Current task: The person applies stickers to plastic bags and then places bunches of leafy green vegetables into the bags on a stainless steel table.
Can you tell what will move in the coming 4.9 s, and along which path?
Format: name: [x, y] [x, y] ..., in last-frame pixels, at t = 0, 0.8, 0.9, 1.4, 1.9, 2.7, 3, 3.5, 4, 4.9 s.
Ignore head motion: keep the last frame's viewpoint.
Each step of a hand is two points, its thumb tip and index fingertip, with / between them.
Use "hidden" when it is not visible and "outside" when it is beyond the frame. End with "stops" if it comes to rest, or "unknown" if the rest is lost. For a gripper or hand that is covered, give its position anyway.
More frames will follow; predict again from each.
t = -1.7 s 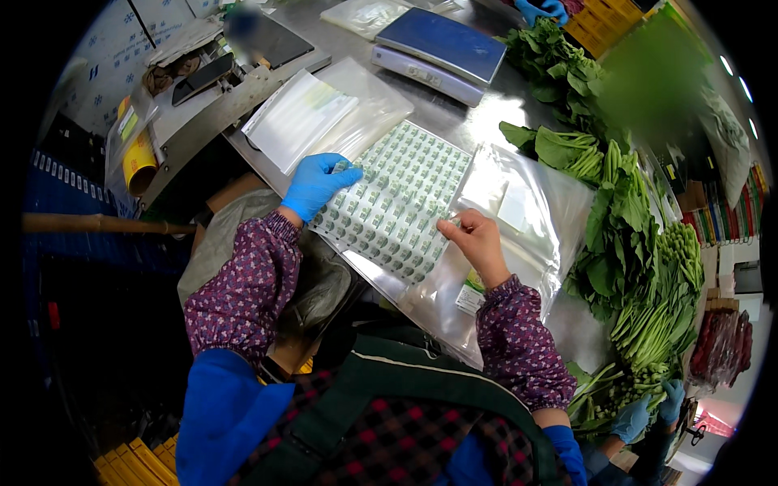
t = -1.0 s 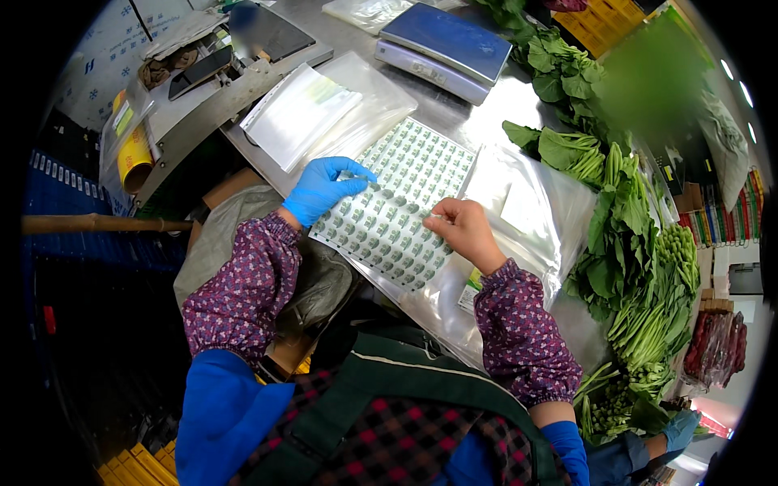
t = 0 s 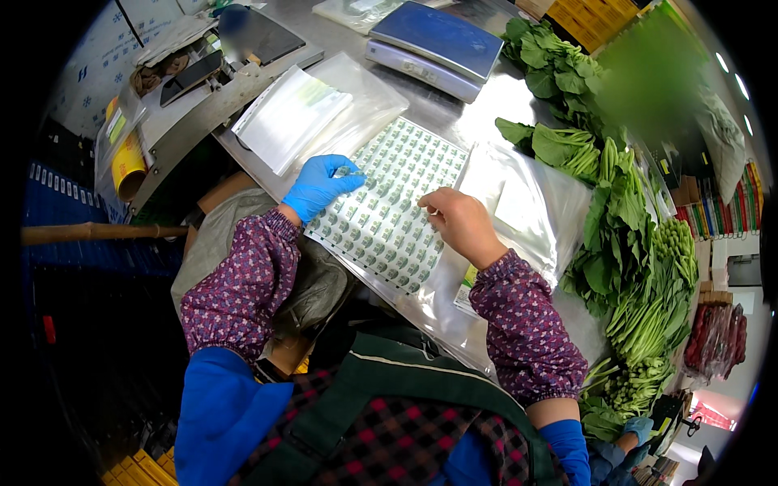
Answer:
sheet of green stickers: [388, 203] [410, 194] [410, 194] [410, 194] [410, 194] [410, 194] [410, 194] [410, 194] [393, 192] [383, 191]
clear labelled plastic bag: [468, 290] [468, 290] [468, 290] [472, 280] [504, 211] hidden hidden hidden hidden hidden
clear labelled plastic bag: hidden hidden hidden hidden [470, 284] [509, 213] hidden hidden hidden hidden
clear labelled plastic bag: hidden hidden hidden hidden hidden [478, 282] [517, 223] hidden hidden hidden
clear labelled plastic bag: hidden hidden hidden hidden hidden hidden [472, 287] [514, 228] [519, 199] [516, 207]
left hand: [361, 179]/[359, 176] [397, 202]/[405, 192] [431, 256]/[432, 255] [438, 261]/[437, 260] [428, 275]/[435, 267] [435, 269]/[432, 265] [438, 220]/[439, 216] [443, 204]/[444, 208] [352, 170]/[361, 138] [357, 164]/[350, 163]
right hand: [435, 215]/[426, 205] [503, 292]/[503, 297] [498, 292]/[497, 296] [537, 300]/[539, 306] [487, 286]/[497, 287] [518, 285]/[526, 285] [495, 292]/[504, 287] [564, 286]/[569, 286] [492, 227]/[497, 212] [384, 195]/[387, 191]

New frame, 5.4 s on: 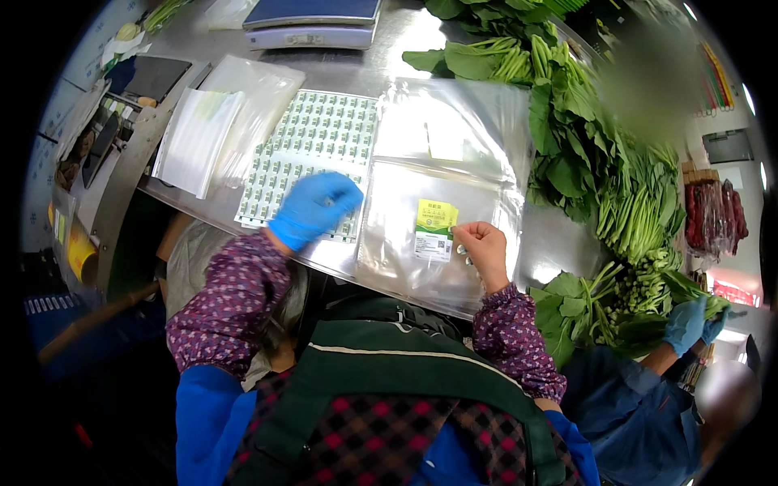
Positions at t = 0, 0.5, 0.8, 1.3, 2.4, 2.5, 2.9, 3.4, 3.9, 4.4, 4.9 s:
sheet of green stickers: [312, 162] [312, 162] [312, 162] [312, 162] [312, 162] [312, 162] [312, 162] [312, 162] [304, 172] [298, 177] [315, 165]
clear labelled plastic bag: [434, 231] [435, 227] [456, 146] hidden hidden hidden hidden hidden hidden hidden hidden
clear labelled plastic bag: hidden hidden hidden hidden [432, 222] [436, 179] [455, 154] hidden hidden hidden hidden
clear labelled plastic bag: hidden hidden hidden hidden hidden [431, 233] [434, 229] [454, 140] [443, 129] stops
left hand: [358, 202]/[357, 195] [390, 219]/[386, 218] [354, 169]/[357, 154] [391, 214]/[380, 218] [386, 215]/[386, 214] [378, 174]/[384, 175] [387, 241]/[388, 231] [316, 114]/[325, 107] [264, 170]/[255, 123] [275, 167]/[270, 137] [309, 182]/[311, 173]
right hand: [458, 227]/[461, 232] [507, 225]/[511, 233] [457, 235]/[464, 230] [517, 216]/[521, 224] [503, 216]/[512, 214] [501, 219]/[508, 216] [452, 229]/[458, 219] [507, 203]/[513, 201] [412, 149]/[414, 137] [281, 153]/[280, 143] [466, 222]/[468, 228]

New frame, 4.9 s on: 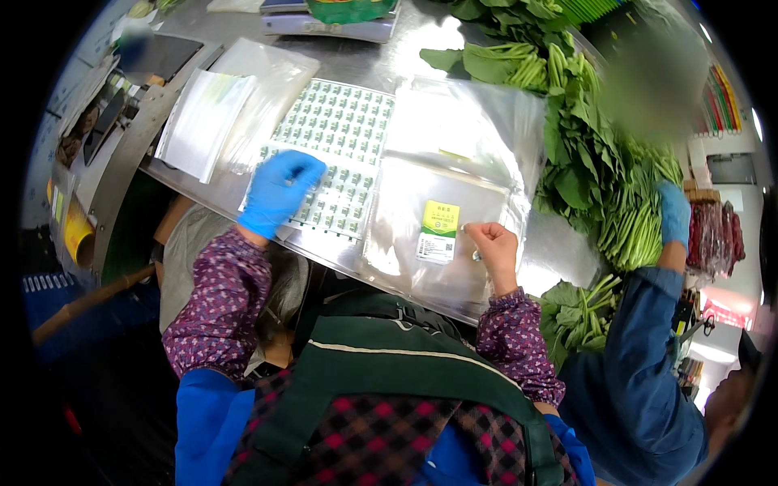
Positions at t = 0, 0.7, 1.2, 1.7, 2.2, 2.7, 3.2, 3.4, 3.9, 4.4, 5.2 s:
sheet of green stickers: [326, 159] [326, 159] [326, 159] [322, 157] [310, 167] [315, 164] [318, 163] [318, 165] [323, 154] stops
clear labelled plastic bag: [439, 232] [449, 180] [457, 158] hidden hidden hidden hidden hidden hidden hidden hidden
clear labelled plastic bag: hidden [436, 233] [438, 227] [467, 120] [460, 126] [460, 126] [460, 126] [460, 126] [460, 126] [460, 126] hidden
clear labelled plastic bag: hidden hidden hidden [434, 231] [434, 231] [434, 231] [434, 231] [434, 231] [434, 231] [437, 230] [453, 143]
left hand: [318, 173]/[320, 164] [383, 175]/[390, 180] [397, 218]/[393, 216] [274, 161]/[277, 131] [253, 158]/[252, 156] [269, 167]/[270, 160] [278, 158]/[274, 164] [278, 156]/[276, 163] [280, 149]/[278, 147] [394, 230]/[395, 216] [389, 237]/[395, 226]
right hand: [472, 225]/[473, 231] [508, 227]/[513, 232] [501, 219]/[508, 222] [462, 183]/[465, 162] [368, 183]/[371, 160] [369, 185]/[373, 181] [371, 166]/[365, 151] [366, 171]/[359, 158] [397, 201]/[389, 192] [457, 225]/[460, 232] [448, 232]/[461, 230]

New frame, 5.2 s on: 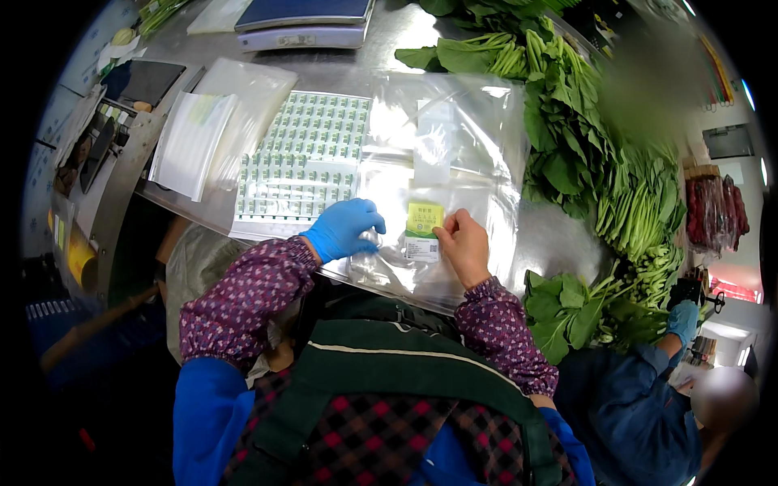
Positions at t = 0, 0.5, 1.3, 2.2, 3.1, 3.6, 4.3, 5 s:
clear labelled plastic bag: [423, 231] [442, 146] hidden hidden hidden hidden hidden hidden
clear labelled plastic bag: hidden hidden [426, 229] [444, 123] [429, 133] [429, 133] hidden hidden
clear labelled plastic bag: hidden hidden hidden [422, 232] [422, 232] [424, 232] [429, 152] hidden
clear labelled plastic bag: hidden hidden hidden hidden hidden hidden [423, 232] [424, 169]
left hand: [378, 240]/[382, 228] [355, 173]/[357, 160] [384, 234]/[379, 228] [252, 173]/[254, 145] [259, 161]/[256, 160] [366, 225]/[365, 216] [333, 153]/[335, 137] [346, 160]/[355, 159]
right hand: [438, 230]/[451, 227] [446, 228]/[456, 222] [443, 231]/[451, 220] [442, 169]/[446, 147] [302, 180]/[299, 177] [449, 229]/[454, 234] [472, 222]/[478, 224] [488, 219]/[496, 218]

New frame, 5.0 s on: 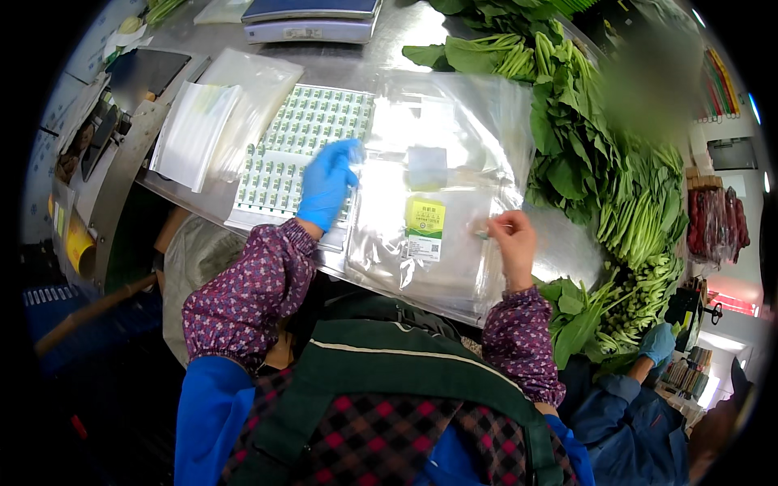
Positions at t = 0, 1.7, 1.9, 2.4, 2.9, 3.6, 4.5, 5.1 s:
sheet of green stickers: [304, 157] [304, 157] [296, 163] [279, 174] [301, 161] stops
clear labelled plastic bag: [424, 230] [442, 151] [435, 126] [436, 128] [436, 128] [436, 128] hidden hidden
clear labelled plastic bag: hidden hidden hidden hidden hidden hidden [436, 150] [433, 128]
left hand: [348, 155]/[357, 155] [269, 139]/[274, 113] [247, 166]/[244, 132] [258, 166]/[248, 141] [257, 166]/[251, 147] [383, 215]/[379, 216] [345, 127]/[353, 131] [249, 172]/[251, 158]
right hand: [489, 221]/[497, 220] [452, 183]/[458, 170] [435, 149]/[437, 137] [262, 155]/[262, 146] [432, 199]/[437, 204] [508, 226]/[518, 227] [514, 209]/[521, 209] [439, 155]/[440, 138]

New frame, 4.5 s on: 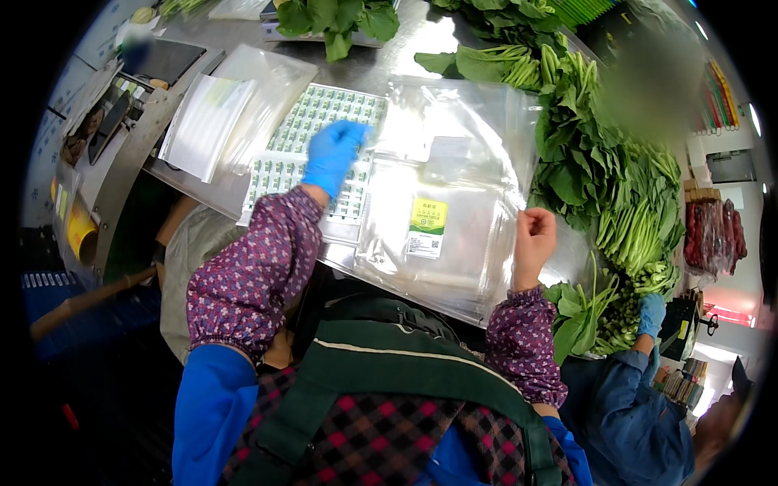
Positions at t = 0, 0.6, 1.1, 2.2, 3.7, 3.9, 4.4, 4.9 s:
sheet of green stickers: [316, 156] [317, 161] [307, 170] [313, 166] [314, 153] stops
clear labelled plastic bag: [447, 153] [445, 132] [443, 128] [443, 128] [443, 128] [443, 128] [443, 128] hidden
clear labelled plastic bag: [427, 228] [427, 228] [427, 228] [427, 228] [427, 228] [427, 228] [427, 216] [433, 152]
left hand: [361, 127]/[368, 131] [263, 165]/[266, 150] [244, 177]/[246, 170] [269, 166]/[270, 165] [248, 130]/[240, 100] [368, 202]/[369, 195] [390, 200]/[388, 201] [382, 236]/[383, 226]
right hand: [518, 213]/[525, 213] [449, 158]/[451, 143] [338, 201]/[342, 178] [374, 180]/[379, 163] [456, 218]/[458, 220] [447, 228]/[451, 232] [510, 220]/[513, 227] [443, 230]/[452, 227]

